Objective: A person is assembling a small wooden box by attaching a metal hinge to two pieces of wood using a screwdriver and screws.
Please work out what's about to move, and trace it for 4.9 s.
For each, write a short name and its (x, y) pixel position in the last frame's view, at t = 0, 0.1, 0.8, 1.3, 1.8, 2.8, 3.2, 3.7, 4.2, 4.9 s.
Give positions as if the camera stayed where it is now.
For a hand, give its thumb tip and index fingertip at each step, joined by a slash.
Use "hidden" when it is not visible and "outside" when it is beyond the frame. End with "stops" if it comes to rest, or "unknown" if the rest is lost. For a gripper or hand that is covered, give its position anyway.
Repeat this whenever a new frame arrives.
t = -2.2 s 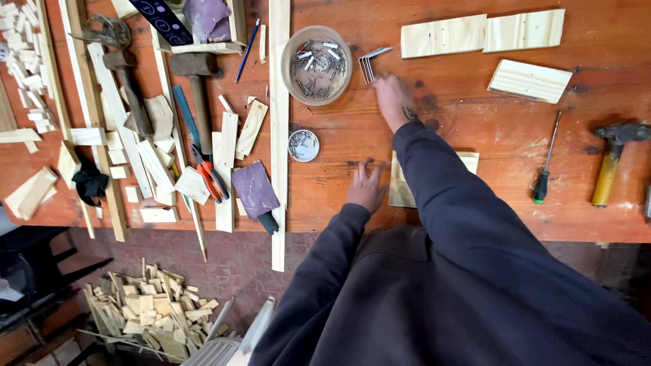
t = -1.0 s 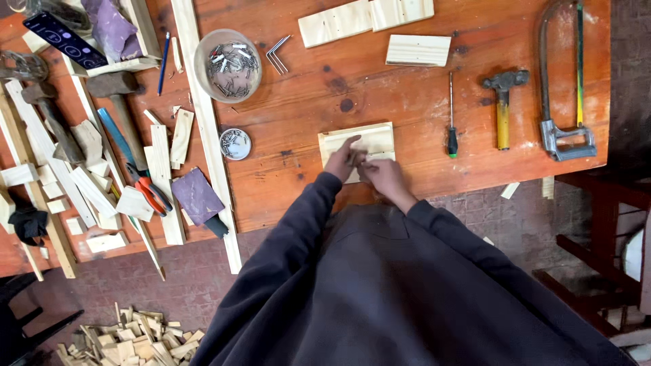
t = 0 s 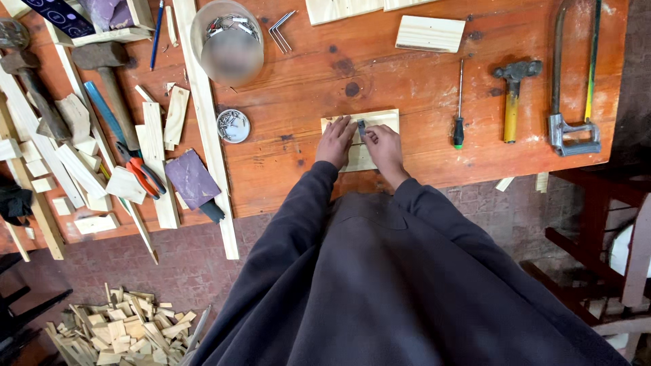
left hand: (352, 140)/(356, 124) (352, 140)/(356, 123) (352, 141)/(359, 124) (352, 141)/(355, 123) (351, 142)/(357, 127) (358, 141)/(352, 124) (357, 131)/(351, 120) (363, 123)/(358, 110) (355, 136)/(359, 124) (356, 144)/(361, 132)
right hand: (364, 137)/(365, 131) (363, 137)/(365, 131) (363, 141)/(366, 132) (370, 134)/(377, 115) (363, 132)/(360, 119) (373, 118)/(376, 118) (371, 152)/(377, 145) (368, 148)/(364, 143) stops

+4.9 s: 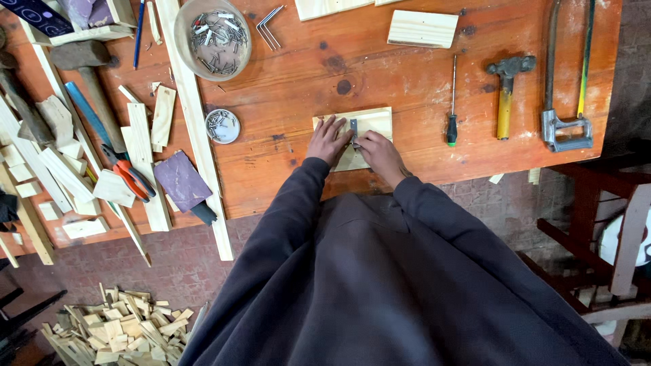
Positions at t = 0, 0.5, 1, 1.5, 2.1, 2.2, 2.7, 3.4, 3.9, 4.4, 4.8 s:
left hand: (348, 142)/(353, 131) (349, 142)/(354, 131) (350, 141)/(354, 132) (351, 141)/(354, 132) (349, 142)/(353, 133) (349, 141)/(353, 134) (344, 137)/(349, 125) (345, 148)/(351, 135) (346, 154)/(357, 138) (342, 154)/(354, 141) (341, 160)/(354, 141)
right hand: (357, 148)/(355, 143) (357, 148)/(355, 145) (356, 149)/(356, 145) (356, 149)/(355, 145) (360, 152)/(359, 140) (360, 151)/(360, 140) (361, 143)/(364, 145) (350, 124)/(348, 113) stops

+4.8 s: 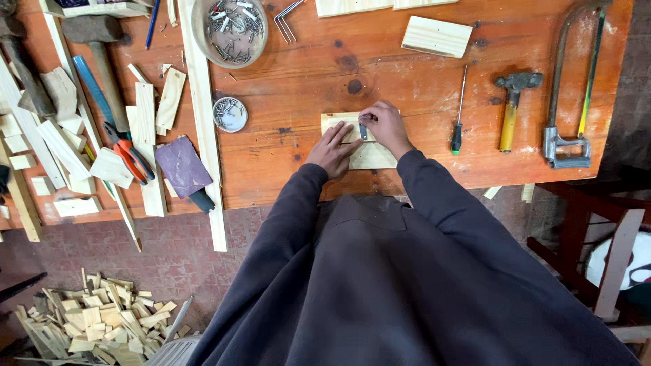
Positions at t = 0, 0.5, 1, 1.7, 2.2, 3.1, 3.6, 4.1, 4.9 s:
left hand: (347, 158)/(363, 140) (347, 158)/(362, 139) (349, 157)/(361, 139) (351, 152)/(362, 133) (357, 140)/(362, 134) stops

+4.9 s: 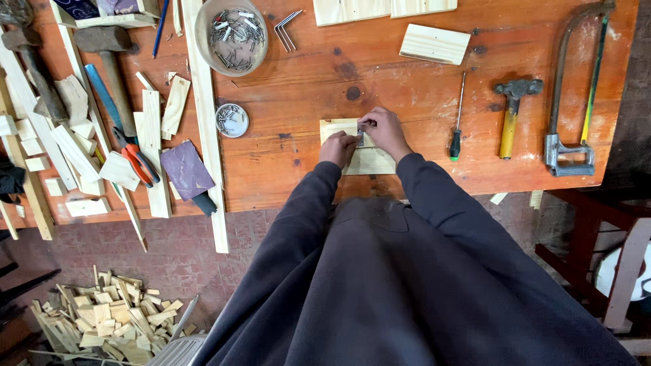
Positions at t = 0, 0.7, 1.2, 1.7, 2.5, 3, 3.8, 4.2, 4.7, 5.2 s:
left hand: (355, 144)/(358, 142) (357, 143)/(358, 143) (309, 145)/(311, 143) (290, 144)/(292, 138) (359, 141)/(355, 141) (359, 141)/(363, 137) (360, 139)/(364, 138) (362, 141)/(365, 137) stops
right hand: (361, 127)/(359, 123) (286, 109)/(283, 102) (230, 122)/(238, 119) (238, 122)/(241, 128) (360, 144)/(362, 134) (370, 148)/(370, 140) (365, 141)/(367, 137) (368, 139)/(367, 138) (369, 139)/(367, 140) (374, 137)/(374, 139)

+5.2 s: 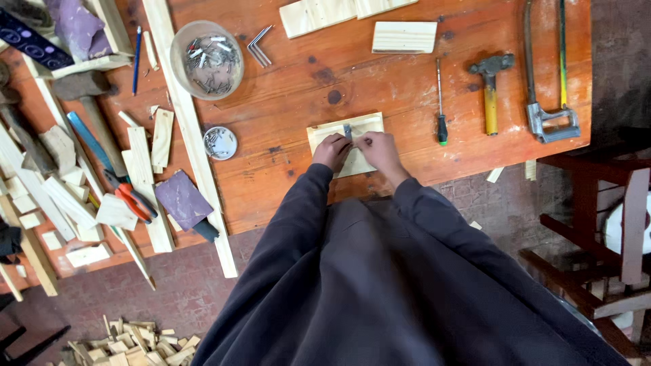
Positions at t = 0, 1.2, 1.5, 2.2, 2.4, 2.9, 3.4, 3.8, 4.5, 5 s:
screwdriver with black and green handle: (440, 103) (379, 157) (378, 156) (376, 157) (374, 156) (368, 154) (368, 151) (368, 156) (360, 151) (362, 148)
right hand: (357, 141)/(357, 143) (382, 170)/(375, 166) (382, 168)/(372, 165) (382, 167)/(373, 165) (381, 166)/(372, 165) (362, 157)/(364, 152) (363, 156)/(362, 147) (368, 164)/(372, 165) (356, 150)/(356, 155) (358, 154)/(360, 159)

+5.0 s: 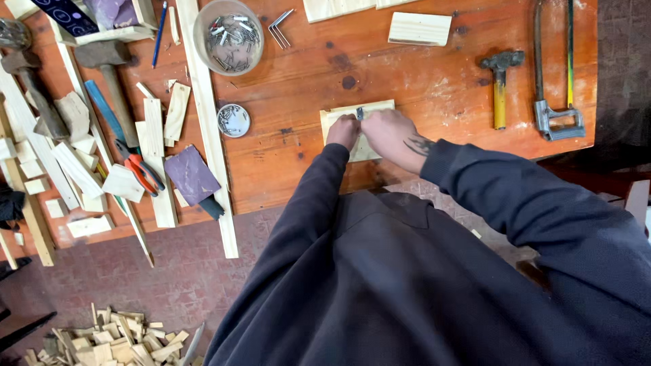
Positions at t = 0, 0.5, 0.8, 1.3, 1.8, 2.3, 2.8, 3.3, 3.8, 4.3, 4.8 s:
screwdriver with black and green handle: (376, 129) (380, 125) (379, 123) (380, 118) (381, 134) (376, 127) (371, 121) (371, 117) (374, 117) (374, 117) (375, 127)
right hand: (373, 130)/(375, 136) (388, 121)/(384, 123) (378, 121)/(379, 122) (377, 119)/(381, 121) (384, 138)/(382, 140) (377, 126)/(374, 133) (377, 124)/(372, 125) (372, 120)/(375, 117) (375, 111)/(380, 113) (381, 115)/(379, 114) (385, 126)/(385, 132)

